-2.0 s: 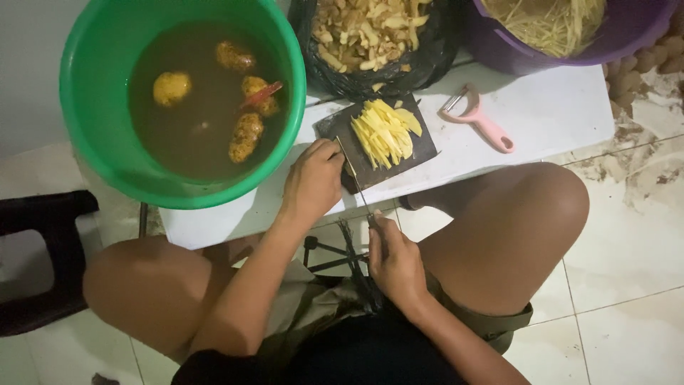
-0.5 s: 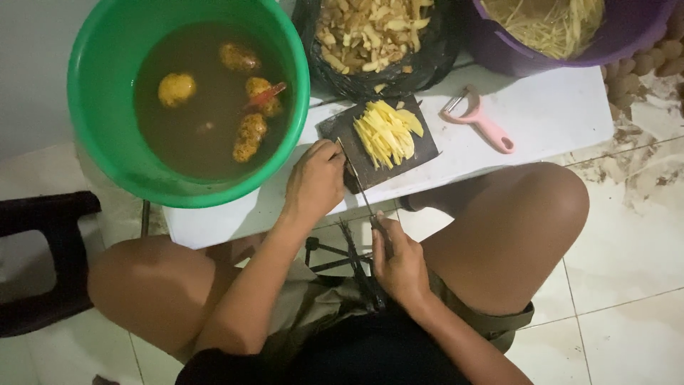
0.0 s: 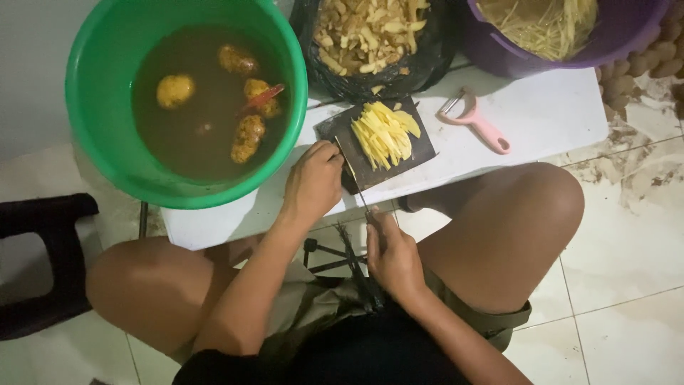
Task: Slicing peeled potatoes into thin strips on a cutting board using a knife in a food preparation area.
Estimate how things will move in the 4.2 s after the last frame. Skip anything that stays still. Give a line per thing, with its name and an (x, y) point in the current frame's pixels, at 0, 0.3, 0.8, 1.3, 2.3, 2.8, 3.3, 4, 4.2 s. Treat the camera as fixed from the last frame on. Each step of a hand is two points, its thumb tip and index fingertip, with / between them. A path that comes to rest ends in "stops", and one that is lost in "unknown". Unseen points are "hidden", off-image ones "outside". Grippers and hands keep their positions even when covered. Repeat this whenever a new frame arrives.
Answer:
right hand: (372, 229)/(373, 217) (374, 237)/(375, 226) (378, 232)/(378, 223) (374, 232)/(374, 222) (375, 235)/(375, 221) (370, 229)/(371, 219) (381, 231)/(381, 220) stops

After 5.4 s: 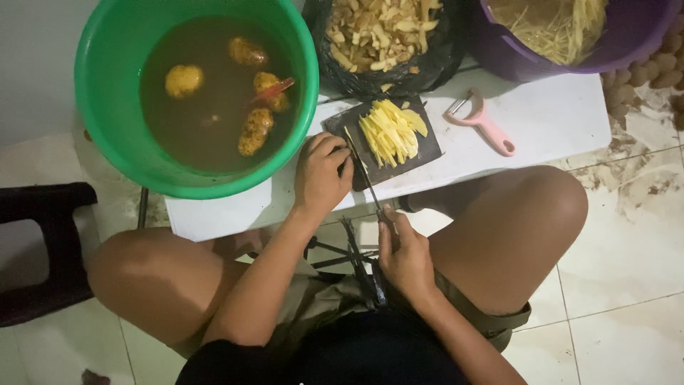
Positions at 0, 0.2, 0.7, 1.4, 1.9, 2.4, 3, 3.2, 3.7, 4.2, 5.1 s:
kitchen knife: (371, 189) (370, 187) (381, 193) (373, 191) (379, 200) (383, 195) (385, 189) (375, 200) (388, 192) (434, 184) hidden
left hand: (348, 154)/(350, 152) (347, 154)/(350, 152) (347, 152)/(348, 154) (344, 152)/(345, 152) (346, 152)/(346, 151) (374, 181)/(365, 157) (365, 160)/(366, 134) (352, 155)/(359, 130) (354, 151)/(351, 130) (352, 152)/(348, 130) (425, 143)/(425, 134)
right hand: (385, 227)/(384, 215) (381, 222)/(382, 211) (393, 232)/(392, 219) (387, 229)/(386, 218) (396, 240)/(393, 226) (389, 228)/(391, 210) (402, 224)/(401, 205) (395, 227)/(389, 212) (404, 222)/(398, 207) (413, 229)/(446, 195) outside

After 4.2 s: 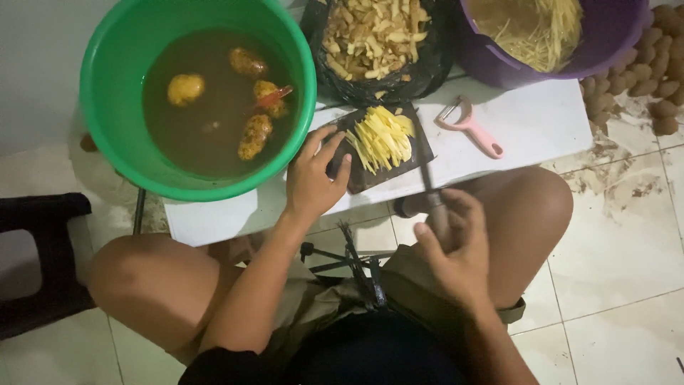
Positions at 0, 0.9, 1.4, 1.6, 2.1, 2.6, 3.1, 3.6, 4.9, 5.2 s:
kitchen knife: (429, 184) hidden hidden hidden outside (384, 192) (381, 188) (379, 190) (369, 189) (370, 188)
rounded yellow potato slice: (406, 125) (406, 125) hidden hidden hidden (336, 160) (336, 147) (331, 146) (340, 139) (339, 149)
left hand: (349, 156)/(345, 135) (418, 147)/(419, 137) (416, 137)/(416, 138) (414, 136)/(416, 139) (406, 117)/(404, 110) (325, 149)/(326, 154) (320, 141)/(324, 142) (311, 137)/(319, 135) (341, 145)/(337, 138) (331, 149)/(326, 135)
right hand: (410, 228)/(440, 194) outside outside outside (635, 262)/outside (396, 224)/(396, 202) (392, 218)/(394, 199) (392, 222)/(395, 202) (387, 227)/(387, 208) (386, 227)/(387, 206)

